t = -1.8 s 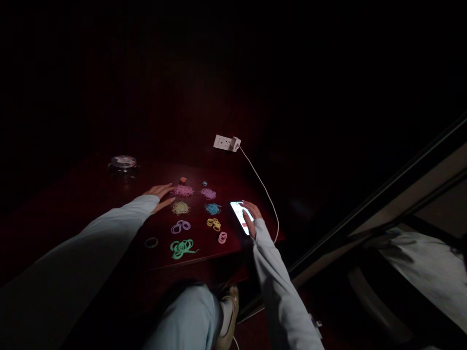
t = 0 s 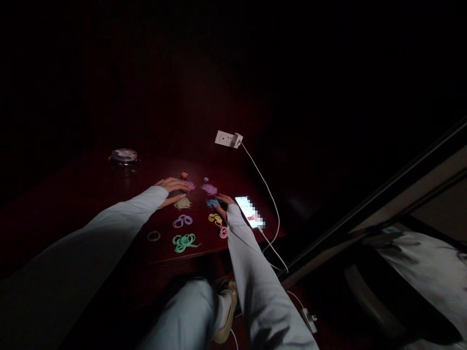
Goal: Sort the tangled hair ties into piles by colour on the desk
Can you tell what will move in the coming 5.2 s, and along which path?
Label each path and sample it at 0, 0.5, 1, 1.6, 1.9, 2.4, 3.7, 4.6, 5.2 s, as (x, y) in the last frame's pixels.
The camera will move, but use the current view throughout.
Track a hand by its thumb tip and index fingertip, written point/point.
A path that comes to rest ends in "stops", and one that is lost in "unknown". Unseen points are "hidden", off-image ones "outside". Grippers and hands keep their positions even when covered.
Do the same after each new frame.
left hand: (184, 195)/(190, 190) (191, 207)/(197, 204) (194, 209)/(194, 208) (193, 198)/(194, 201) (185, 189)/(191, 185) (189, 188)/(195, 182) (188, 177)/(195, 180) (182, 192)/(187, 189) (186, 220)/(191, 210)
right hand: (213, 204)/(213, 198) (209, 201)/(208, 199) (206, 204)/(206, 204) (215, 184)/(215, 186) (205, 186)/(208, 182) (199, 191)/(199, 187) (209, 184)/(203, 197) (207, 196)/(205, 206) (205, 206)/(205, 204)

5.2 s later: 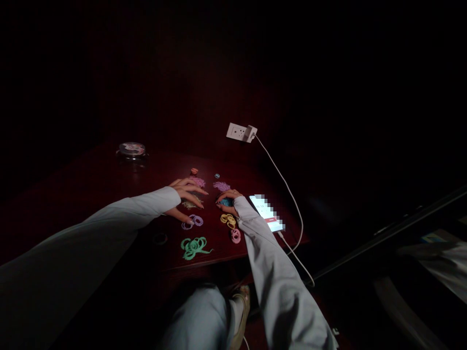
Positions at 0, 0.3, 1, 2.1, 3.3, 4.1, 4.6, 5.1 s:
left hand: (196, 221)/(202, 209) (197, 222)/(205, 211) (194, 223)/(208, 212) (198, 217)/(209, 214) (198, 218)/(204, 214) (208, 259)/(229, 241) (211, 266)/(232, 249) (209, 235)/(216, 235)
right hand: (216, 205)/(216, 203) (218, 203)/(217, 201) (224, 208)/(224, 208) (239, 233)/(238, 231) (236, 237)/(233, 236) (238, 238)/(237, 238) (241, 236)/(239, 235) (225, 242)/(221, 234)

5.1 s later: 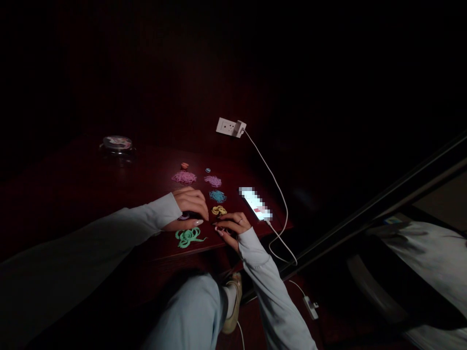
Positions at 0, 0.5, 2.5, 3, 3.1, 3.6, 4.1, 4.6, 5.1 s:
left hand: (203, 223)/(209, 223) (200, 216)/(200, 217) (177, 183)/(181, 170) stops
right hand: (218, 230)/(213, 224) (220, 229)/(219, 228) (222, 174)/(215, 173) (220, 173)/(212, 173) (219, 172)/(213, 173) (218, 174)/(215, 173) (231, 176)/(223, 173) (276, 216)/(269, 207) (232, 242)/(236, 223)

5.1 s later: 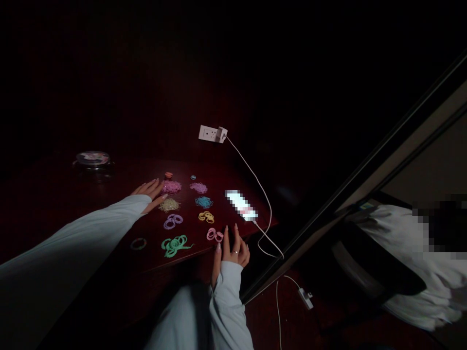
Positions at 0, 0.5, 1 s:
right hand: (221, 244)/(223, 226) (235, 233)/(235, 218) (250, 212)/(254, 202)

